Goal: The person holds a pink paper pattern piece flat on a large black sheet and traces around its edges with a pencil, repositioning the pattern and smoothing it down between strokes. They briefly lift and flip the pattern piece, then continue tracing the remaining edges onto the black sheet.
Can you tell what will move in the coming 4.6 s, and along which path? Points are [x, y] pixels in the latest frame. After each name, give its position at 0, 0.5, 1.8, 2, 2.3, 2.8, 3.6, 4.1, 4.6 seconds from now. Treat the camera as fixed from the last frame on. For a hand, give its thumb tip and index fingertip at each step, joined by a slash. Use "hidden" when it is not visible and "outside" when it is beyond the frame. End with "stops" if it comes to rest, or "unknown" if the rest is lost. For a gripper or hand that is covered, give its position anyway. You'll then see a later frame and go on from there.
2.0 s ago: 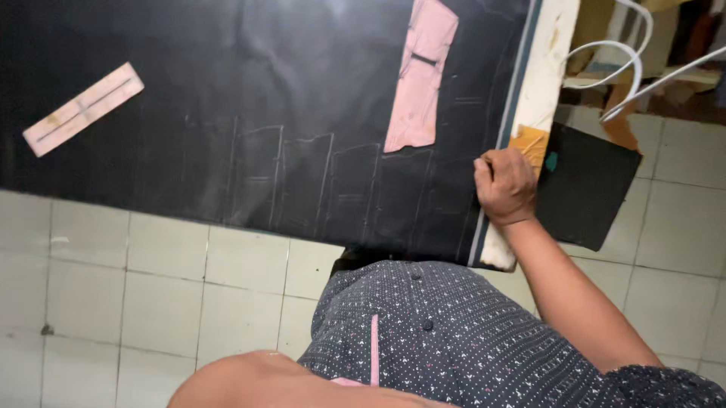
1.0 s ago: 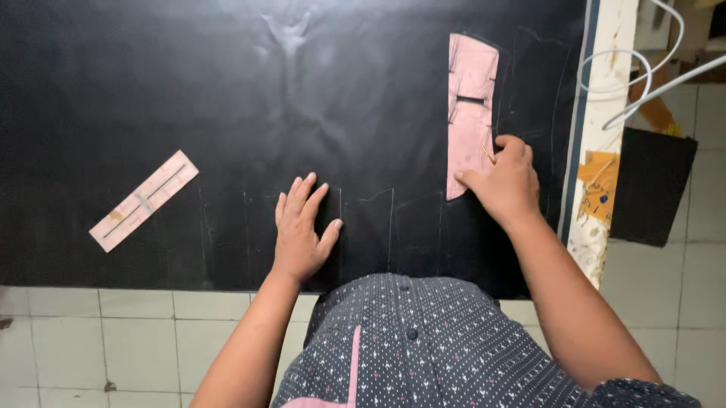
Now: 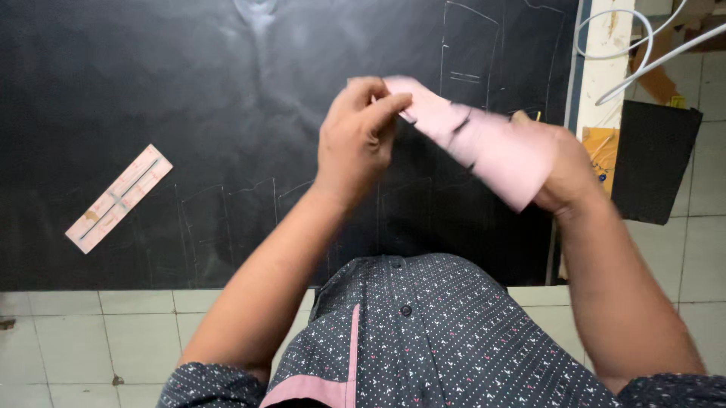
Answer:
pink paper pattern piece with slot and notches: [473, 142] [411, 88] [403, 99] stops
thin gold marking pencil: [538, 118] [467, 116] [460, 140] [460, 141] stops
left hand: [393, 124]/[405, 102] [396, 150]/[385, 84] [390, 166]/[386, 102] [391, 166]/[387, 101] [391, 166]/[387, 101] [392, 167]/[388, 102] [392, 166]/[393, 113] [391, 166]/[393, 113] [393, 167]/[399, 120]
right hand: [504, 126]/[489, 133] [440, 130]/[442, 126] [446, 147]/[437, 129] [447, 149]/[438, 131] [448, 148]/[438, 130] [447, 154]/[438, 131] stops

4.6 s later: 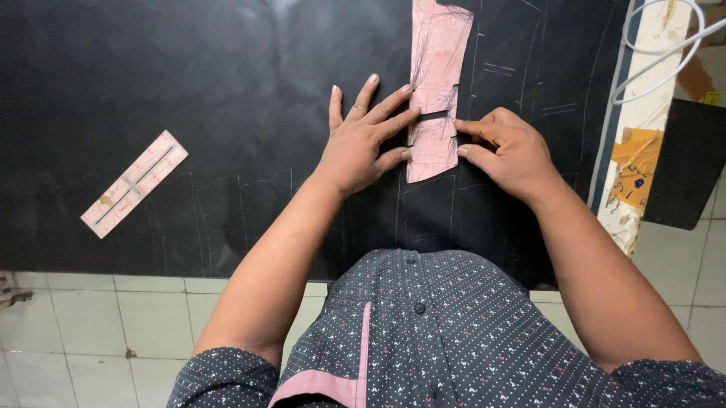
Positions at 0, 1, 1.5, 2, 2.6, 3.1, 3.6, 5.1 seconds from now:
thin gold marking pencil: [484, 139] [430, 110] [419, 103] [424, 69] outside [506, 0] [494, 70] [488, 176]
left hand: [409, 159]/[418, 110] [459, 179]/[455, 162] [460, 166]/[452, 143] [464, 136]/[461, 116] [463, 148]/[459, 132] [455, 142]/[456, 130] [440, 148]/[452, 100] [429, 154]/[434, 113]
right hand: [464, 152]/[458, 126] [418, 125]/[420, 124] [411, 111]/[417, 105] [418, 73]/[421, 69] outside [502, 6]/[498, 7] [481, 68]/[484, 69] [475, 177]/[471, 170]

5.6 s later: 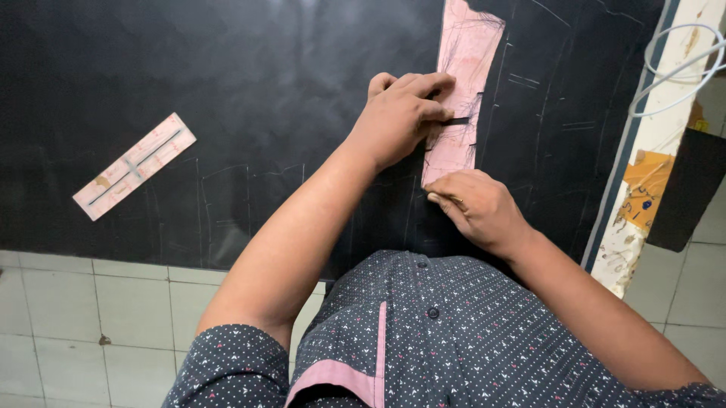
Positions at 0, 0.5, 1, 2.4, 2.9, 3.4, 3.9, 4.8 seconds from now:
pink paper pattern piece with slot and notches: [461, 94] [461, 94] [461, 94] [461, 94] [461, 94] [447, 92] [417, 83] [403, 84]
thin gold marking pencil: [448, 197] [450, 149] [452, 142] [474, 126] [490, 125] [490, 147] [453, 100] [443, 114]
left hand: [436, 129]/[446, 121] [432, 121]/[447, 119] [426, 159]/[454, 92] [420, 159]/[428, 126] [421, 158]/[434, 120] [434, 125]/[430, 101] [370, 133]/[376, 77] [372, 148]/[380, 95]
right hand: [433, 198]/[431, 189] [439, 154]/[441, 147] [439, 145]/[439, 138] [464, 125]/[463, 120] [502, 117]/[494, 119] [484, 143]/[465, 139] [432, 118]/[432, 119] [430, 135]/[430, 109]

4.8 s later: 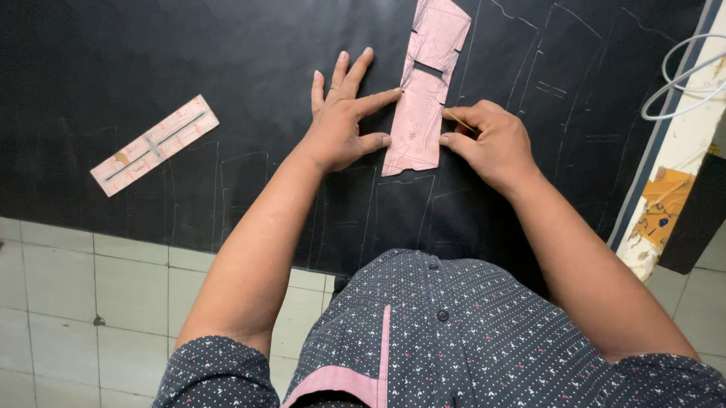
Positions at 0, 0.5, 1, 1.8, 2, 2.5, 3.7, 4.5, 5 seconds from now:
pink paper pattern piece with slot and notches: [424, 87] [424, 88] [425, 89] [424, 91] [424, 91] [424, 92] [425, 92] [424, 90] [441, 81]
thin gold marking pencil: [459, 120] [459, 122] [460, 123] [459, 125] [458, 126] [458, 130] [459, 131] [457, 132] [445, 92]
right hand: [445, 140]/[447, 114] [445, 143]/[447, 117] [444, 143]/[447, 117] [444, 146]/[446, 121] [443, 147]/[446, 121] [443, 147]/[444, 120] [445, 146]/[445, 121] [443, 145]/[444, 122] [443, 104]/[442, 101]

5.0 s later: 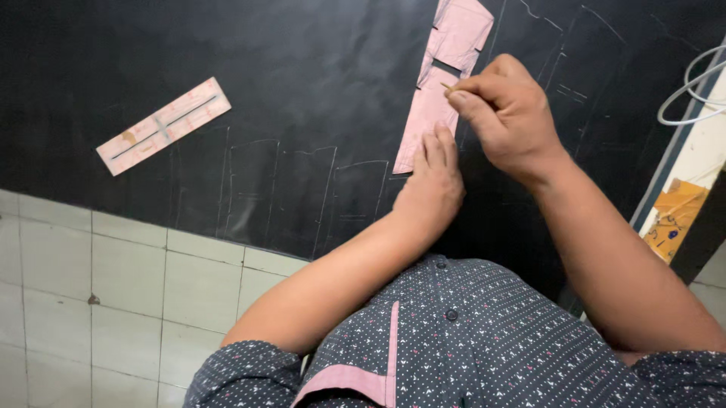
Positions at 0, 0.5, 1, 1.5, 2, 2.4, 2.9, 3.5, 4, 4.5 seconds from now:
thin gold marking pencil: [458, 91] [397, 138] [411, 99] [431, 69] [454, 1] outside outside [510, 0] [512, 53] [504, 73]
left hand: [448, 170]/[437, 135] [457, 194]/[462, 179] [456, 175]/[459, 149] [459, 143]/[457, 119] [453, 152]/[452, 114] [456, 138]/[451, 119] [458, 133]/[454, 116] [451, 140]/[463, 98] [444, 141]/[459, 97] [440, 141]/[453, 108]
right hand: [456, 103]/[455, 99] [388, 151]/[397, 148] [403, 109]/[413, 104] [423, 66]/[434, 68] [451, 8]/[456, 8] [453, 5]/[461, 8] unknown

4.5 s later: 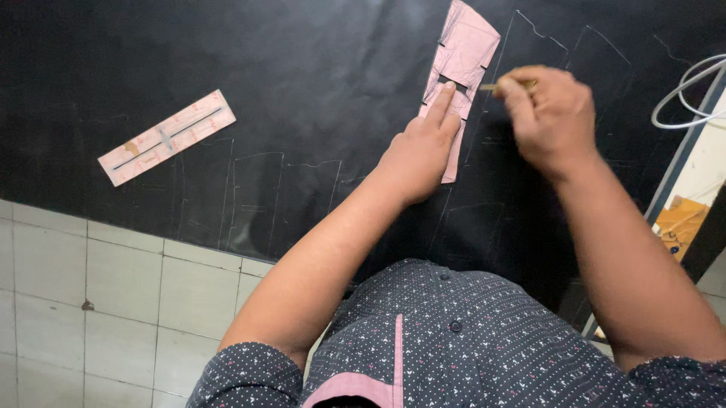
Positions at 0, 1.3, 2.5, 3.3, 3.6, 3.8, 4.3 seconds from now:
thin gold marking pencil: [505, 86] [461, 188] [505, 120] [477, 77] [491, 82] [487, 80] [498, 89]
left hand: [441, 151]/[454, 119] [427, 147]/[444, 125] [451, 156]/[455, 137] [454, 156]/[452, 145] [455, 156]/[452, 147] [455, 156]/[453, 145] [451, 157]/[450, 141]
right hand: [506, 86]/[504, 95] [460, 194]/[462, 188] [506, 117]/[501, 118] [478, 73]/[476, 72] [488, 75]/[489, 78] [488, 76]/[485, 79] [499, 86]/[500, 90]

